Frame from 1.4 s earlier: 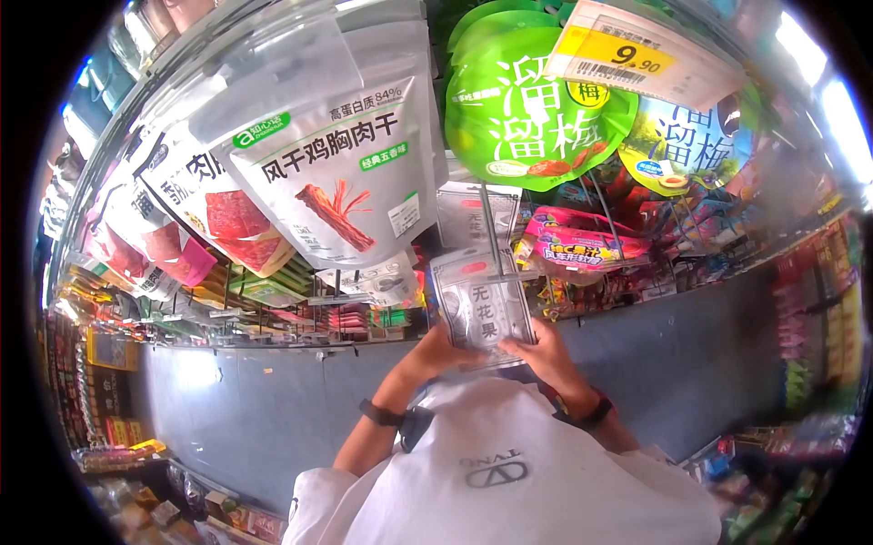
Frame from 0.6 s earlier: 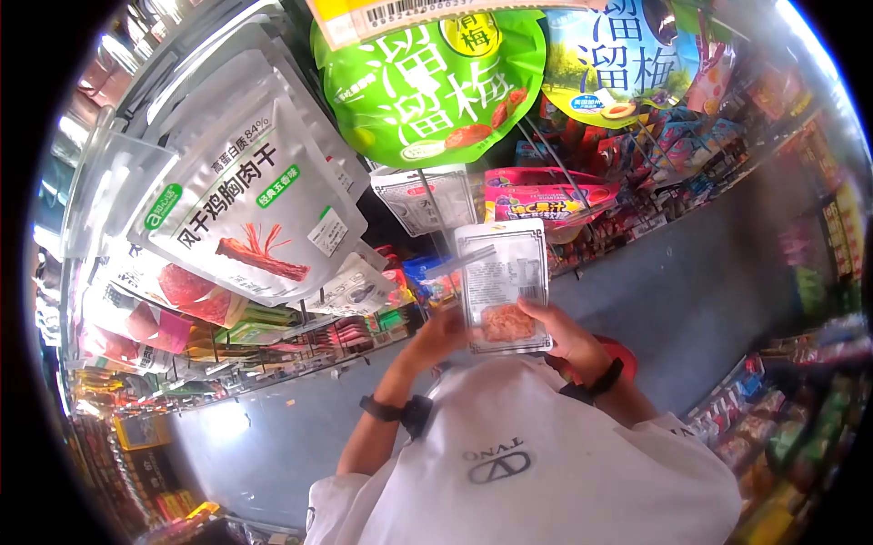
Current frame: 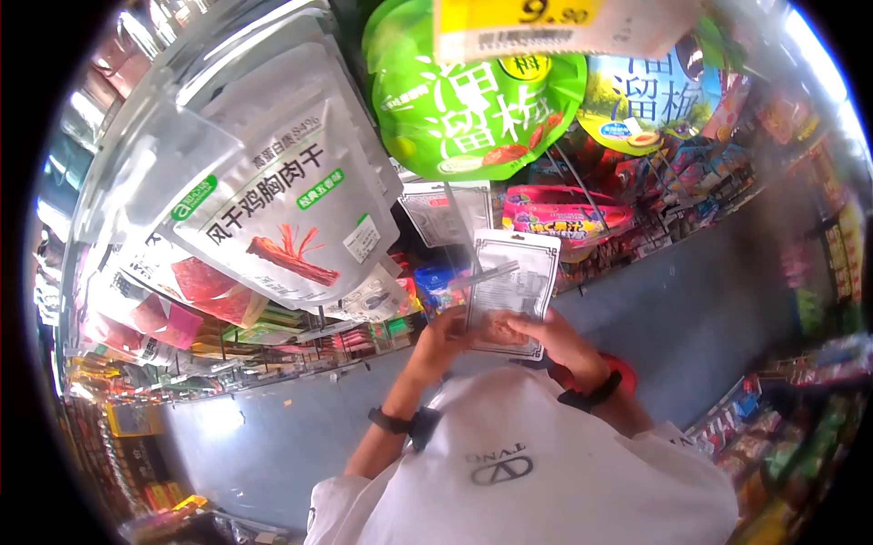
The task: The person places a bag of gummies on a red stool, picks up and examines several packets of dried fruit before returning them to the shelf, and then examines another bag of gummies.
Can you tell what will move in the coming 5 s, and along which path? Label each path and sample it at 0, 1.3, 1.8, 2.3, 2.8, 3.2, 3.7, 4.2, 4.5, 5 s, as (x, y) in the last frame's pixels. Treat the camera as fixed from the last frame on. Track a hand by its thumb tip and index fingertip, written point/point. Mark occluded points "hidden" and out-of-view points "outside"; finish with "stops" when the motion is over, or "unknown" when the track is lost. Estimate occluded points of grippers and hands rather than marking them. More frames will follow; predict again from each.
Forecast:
silver dried fig packet: (513, 293) (483, 270) (458, 252) (441, 226) (455, 223) (455, 223) (455, 223) (455, 223) (455, 223) hidden
left hand: (479, 338)/(474, 319) (446, 275)/(450, 266) (428, 240)/(428, 244) (408, 235)/(399, 230) (470, 373)/(472, 368) (510, 442)/(510, 429) (651, 477)/(651, 468) (729, 472)/(732, 466) (745, 439)/(746, 433) (778, 349)/(775, 346)
right hand: (513, 324)/(504, 309) (500, 264)/(500, 246) (490, 261)/(489, 250) (525, 329)/(521, 311) (557, 421)/(563, 408) (583, 469)/(590, 453) (662, 475)/(665, 465) (724, 470)/(726, 461) (742, 447)/(742, 439) (775, 354)/(774, 346)

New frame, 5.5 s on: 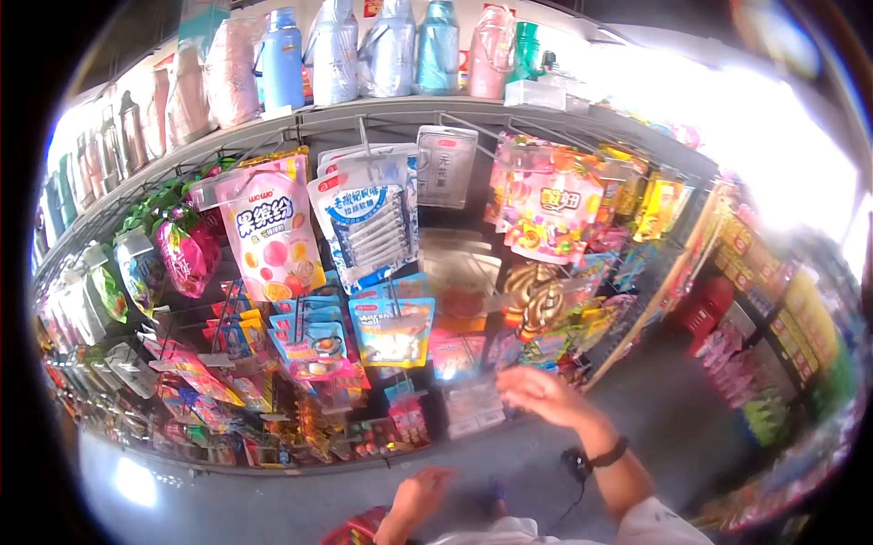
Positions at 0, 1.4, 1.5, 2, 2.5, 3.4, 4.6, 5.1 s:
silver dried fig packet: (445, 168) (449, 170) (453, 180) (505, 228) (538, 249) (580, 462) outside outside
left hand: (448, 481)/(450, 473) (419, 419)/(417, 411) (422, 420)/(421, 413) (417, 418)/(423, 416) (449, 449)/(458, 449) (569, 509)/(555, 512) outside outside
right hand: (515, 393)/(503, 379) (455, 169)/(461, 172) (466, 171)/(465, 171) (528, 223)/(514, 219) (575, 233)/(550, 233) (618, 493)/(607, 492) outside outside

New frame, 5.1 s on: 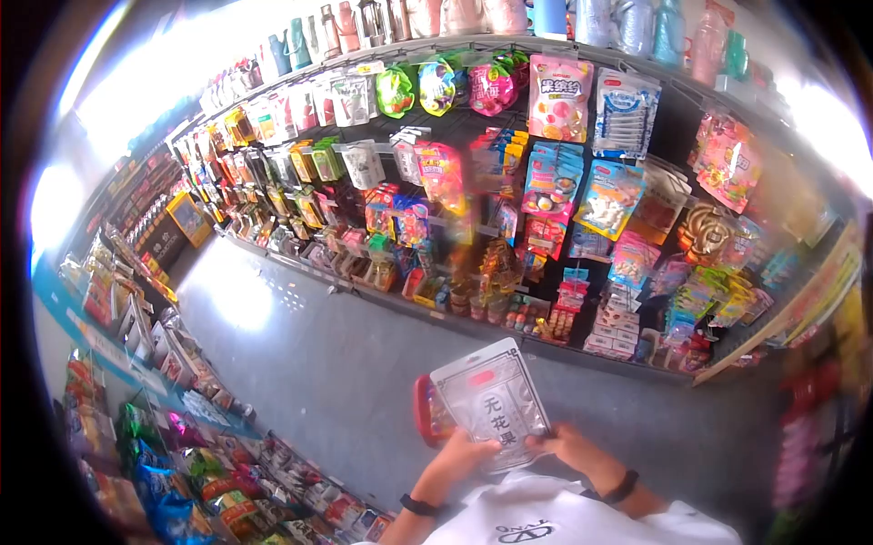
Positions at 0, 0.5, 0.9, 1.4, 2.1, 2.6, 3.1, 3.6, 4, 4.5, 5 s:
silver dried fig packet: (492, 406) (469, 361) (461, 350) (349, 339) (282, 325) (299, 282) (287, 261) (256, 278) (242, 282) (233, 291) (233, 292)
left hand: (497, 443)/(498, 426) (483, 396)/(481, 392) (472, 388)/(472, 376) (343, 367)/(349, 364) (269, 356)/(272, 356) (286, 315)/(289, 315) (273, 286)/(276, 293) (243, 300)/(249, 301) (233, 305)/(238, 306) (222, 301)/(231, 297) (226, 304)/(231, 303)
right hand: (526, 441)/(519, 441) (501, 391)/(500, 383) (490, 381)/(488, 377) (363, 373)/(380, 359) (274, 337)/(288, 347) (289, 291)/(294, 295) (276, 283)/(282, 279) (248, 299)/(257, 299) (231, 295)/(240, 299) (231, 310)/(236, 310) (227, 303)/(236, 307)

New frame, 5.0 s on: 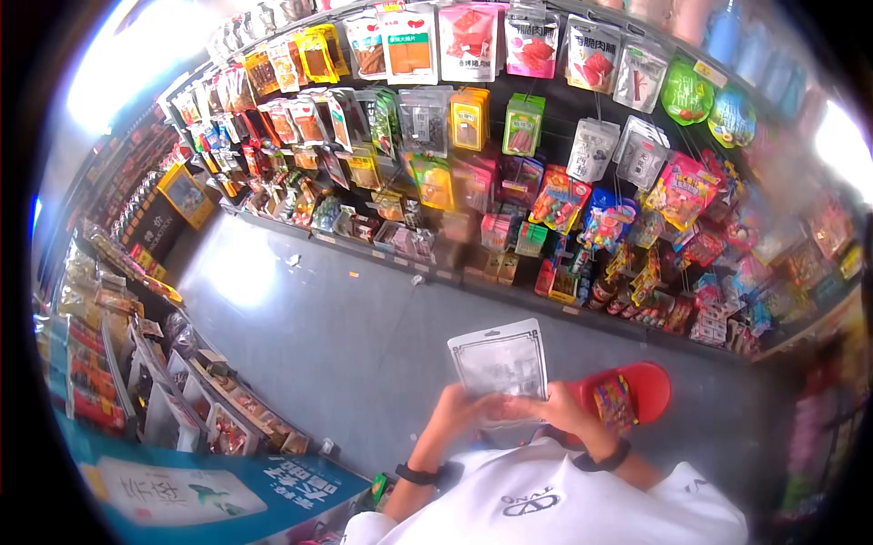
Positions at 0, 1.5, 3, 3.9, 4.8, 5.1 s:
silver dried fig packet: (501, 372) (523, 371) (655, 308) (670, 251) (650, 175) (649, 168)
left hand: (493, 399)/(494, 392) (496, 385)/(498, 388) (646, 345)/(642, 336) (667, 232)/(666, 235) (642, 159)/(642, 159) (645, 150)/(644, 154)
right hand: (517, 402)/(516, 397) (531, 398)/(525, 386) (673, 337)/(666, 335) (688, 239)/(683, 238) (666, 169)/(668, 163) (666, 159)/(665, 158)

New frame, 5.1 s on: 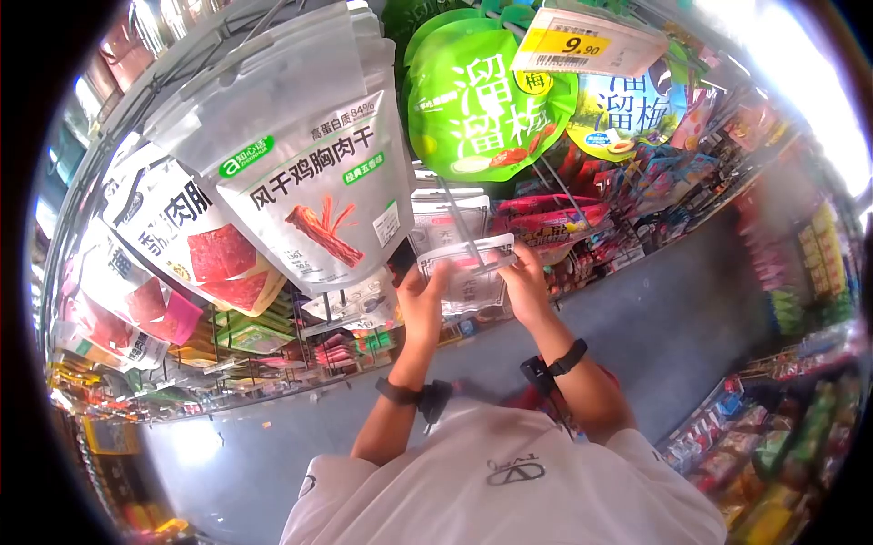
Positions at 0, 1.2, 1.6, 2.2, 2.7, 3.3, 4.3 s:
silver dried fig packet: (467, 274) (459, 257) stops
rainbow-striped gummy bag: (563, 408) (563, 408) (563, 408) (558, 407) (558, 414) (582, 425) (628, 440)
rainbow-striped gummy bag: hidden hidden hidden hidden (575, 420) (629, 420) (666, 445)
left hand: (443, 262)/(446, 260) (515, 375)/(518, 368) (546, 434)/(544, 436) (554, 422)/(552, 423) (566, 415)/(565, 415) (581, 432)/(582, 425) (623, 465)/(622, 436)
right hand: (492, 255)/(490, 247) (617, 427)/(617, 429) (604, 434)/(603, 436) (576, 405)/(579, 394) (579, 411)/(575, 410) (638, 415)/(625, 415) (670, 458)/(650, 447)

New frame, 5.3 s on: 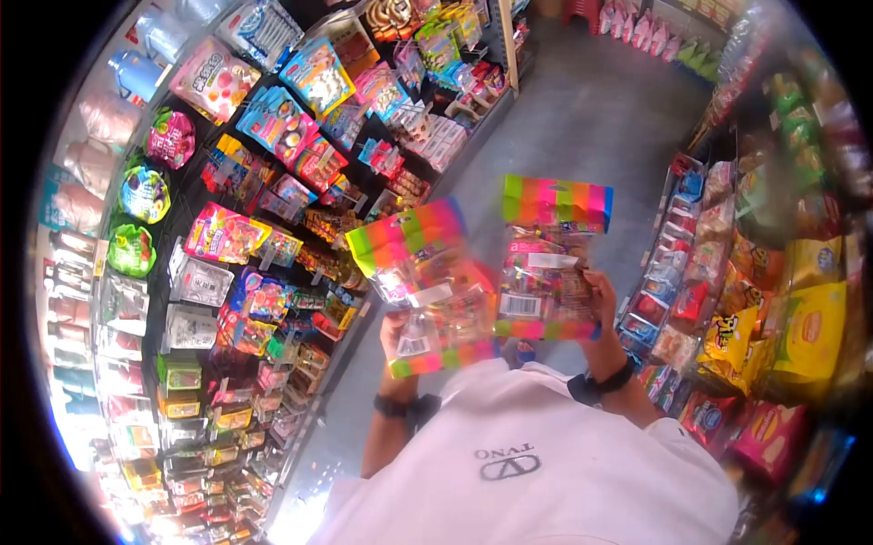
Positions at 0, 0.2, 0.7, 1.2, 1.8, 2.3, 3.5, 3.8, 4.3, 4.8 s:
rainbow-striped gummy bag: (424, 287) (439, 274) (419, 270) (487, 205) (554, 120) (503, 60) (477, 11) outside outside outside
rainbow-striped gummy bag: (552, 259) (576, 260) (545, 238) (526, 182) (580, 105) (576, 56) outside outside outside outside
left hand: (402, 317)/(405, 307) (411, 306)/(423, 292) (388, 299)/(404, 285) (462, 235)/(479, 220) (536, 130)/(555, 135) (499, 67)/(502, 70) (470, 16)/(471, 22) (478, 4)/(471, 6) outside/(394, 1) outside
right hand: (578, 279)/(575, 271) (612, 281)/(599, 274) (591, 251)/(559, 246) (547, 183)/(534, 168) (592, 123)/(591, 99) (579, 57)/(554, 64) outside/(492, 0) outside outside outside

